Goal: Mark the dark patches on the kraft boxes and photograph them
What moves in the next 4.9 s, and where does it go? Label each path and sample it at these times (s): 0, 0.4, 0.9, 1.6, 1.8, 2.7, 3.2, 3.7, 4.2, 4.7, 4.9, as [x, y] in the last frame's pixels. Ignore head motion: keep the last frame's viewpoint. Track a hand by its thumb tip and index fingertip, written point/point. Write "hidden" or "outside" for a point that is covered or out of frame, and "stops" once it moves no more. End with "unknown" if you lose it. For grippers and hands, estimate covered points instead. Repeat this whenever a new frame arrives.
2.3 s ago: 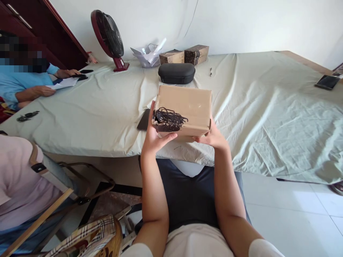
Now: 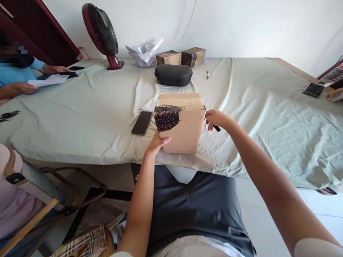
kraft cardboard box with black scribbled corner: [180, 123] [184, 119] [183, 117] [185, 119] [182, 118] [182, 117] [174, 117] [161, 117] stops
black marker pen: [214, 126] [249, 76] [217, 78] [232, 77] [207, 93] [200, 88] [225, 73] [204, 114] [198, 116] [196, 115] [194, 115]
left hand: [171, 138]/[169, 125] [173, 126]/[174, 118] [176, 124]/[169, 112] [179, 132]/[170, 119] [178, 128]/[166, 115] [176, 122]/[169, 113] [166, 127]/[162, 120] [158, 130]/[155, 121] stops
right hand: [204, 115]/[206, 117] [240, 66]/[234, 72] [194, 77]/[195, 83] [198, 85]/[200, 87] [185, 96]/[189, 96] [183, 83]/[186, 92] [217, 77]/[212, 70] [203, 116]/[202, 116] [199, 119]/[197, 117] [196, 115]/[193, 112] [192, 115]/[191, 111]

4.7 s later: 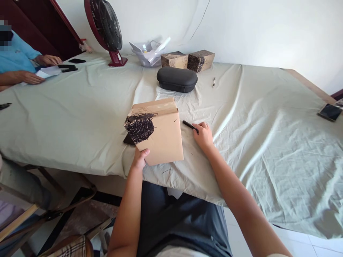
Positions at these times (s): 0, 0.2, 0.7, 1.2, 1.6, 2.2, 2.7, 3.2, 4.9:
kraft cardboard box with black scribbled corner: [155, 131] [156, 133] [154, 133] [153, 132] [153, 132] [156, 129] [181, 117] [176, 118] [176, 120]
black marker pen: [195, 129] [193, 129] [203, 121] [204, 128] [202, 128] [200, 133] stops
black marker cap: [186, 124] [186, 125] [203, 114] [208, 122] [191, 128] [188, 132] stops
black smartphone in clear case: [129, 139] [129, 139] [129, 139] [129, 139] [129, 139] [129, 139] [137, 130] [131, 134] [139, 144]
left hand: [148, 148]/[148, 136] [148, 149]/[148, 136] [146, 150]/[146, 137] [146, 149]/[147, 136] [145, 150]/[146, 137] [147, 147]/[149, 136] [146, 128]/[137, 122] [142, 128]/[114, 118] [155, 129]/[154, 118]
right hand: [195, 130]/[192, 124] [190, 128]/[190, 123] [204, 117]/[200, 121] [216, 109]/[207, 123] [186, 125]/[191, 132] [175, 150]/[177, 117] [188, 131]/[192, 114] [187, 131]/[188, 115] [189, 133]/[190, 114]

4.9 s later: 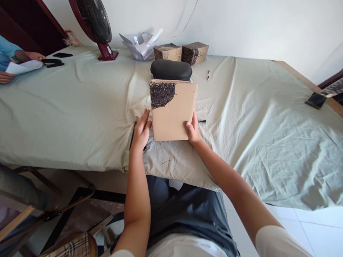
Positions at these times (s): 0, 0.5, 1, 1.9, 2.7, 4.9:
kraft cardboard box with black scribbled corner: [173, 111] [178, 113] [172, 117] [166, 107] [169, 106] [179, 96]
right hand: [187, 123]/[187, 105] [197, 118]/[189, 111] [190, 125]/[187, 105] [196, 113]/[197, 100] [190, 117]/[194, 65] unknown

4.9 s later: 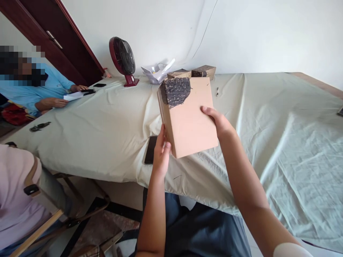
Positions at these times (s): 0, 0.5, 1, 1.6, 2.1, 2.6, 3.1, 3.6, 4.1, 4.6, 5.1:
kraft cardboard box with black scribbled corner: [189, 116] [189, 131] [190, 118] [185, 125] [185, 127] [178, 137] [174, 138] stops
black marker pen: [203, 139] [203, 139] [203, 139] [203, 139] [203, 139] [203, 139] [201, 135] [202, 139] [203, 139] [223, 125] [165, 138]
left hand: [169, 140]/[160, 123] [155, 139]/[171, 136] [180, 150]/[167, 129] [182, 148]/[164, 123] [180, 136]/[170, 121] [165, 144]/[158, 124] [162, 147]/[156, 128] stops

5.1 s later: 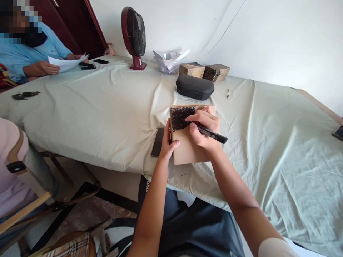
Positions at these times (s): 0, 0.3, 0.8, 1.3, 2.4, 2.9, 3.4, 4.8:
black marker pen: [208, 133] [212, 128] [240, 116] [225, 138] [220, 140] [225, 137] [229, 139] [229, 139]
left hand: [179, 141]/[169, 119] [179, 139]/[169, 119] [179, 140]/[170, 119] [174, 139]/[171, 125] [177, 139]/[174, 126] [177, 139]/[172, 123] [177, 139]/[173, 124] [168, 139]/[162, 131]
right hand: [191, 122]/[185, 124] [196, 119]/[193, 126] [256, 112]/[233, 111] [224, 139]/[221, 137] [204, 136]/[201, 135] [219, 134]/[222, 141] [211, 145]/[203, 127] [206, 150]/[205, 126]

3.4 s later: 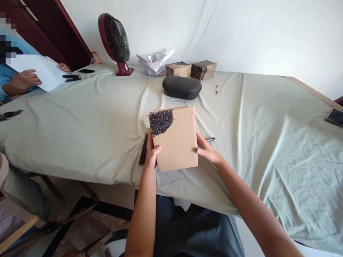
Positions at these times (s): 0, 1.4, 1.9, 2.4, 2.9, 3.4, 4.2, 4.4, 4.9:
kraft cardboard box with black scribbled corner: [174, 138] [178, 137] [183, 132] [181, 133] stops
black smartphone in clear case: [144, 151] [150, 145] [150, 147] [150, 149] [141, 144] [146, 145] [153, 141] [139, 143] [142, 145]
left hand: [160, 145]/[157, 128] [157, 144]/[150, 136] [157, 148]/[141, 137] [157, 148]/[136, 138] [149, 146]/[127, 132] [160, 145]/[123, 129] [164, 142]/[134, 123] [150, 141]/[124, 127] [151, 143]/[140, 136]
right hand: [197, 147]/[190, 128] [191, 153]/[191, 127] [193, 148]/[195, 125] stops

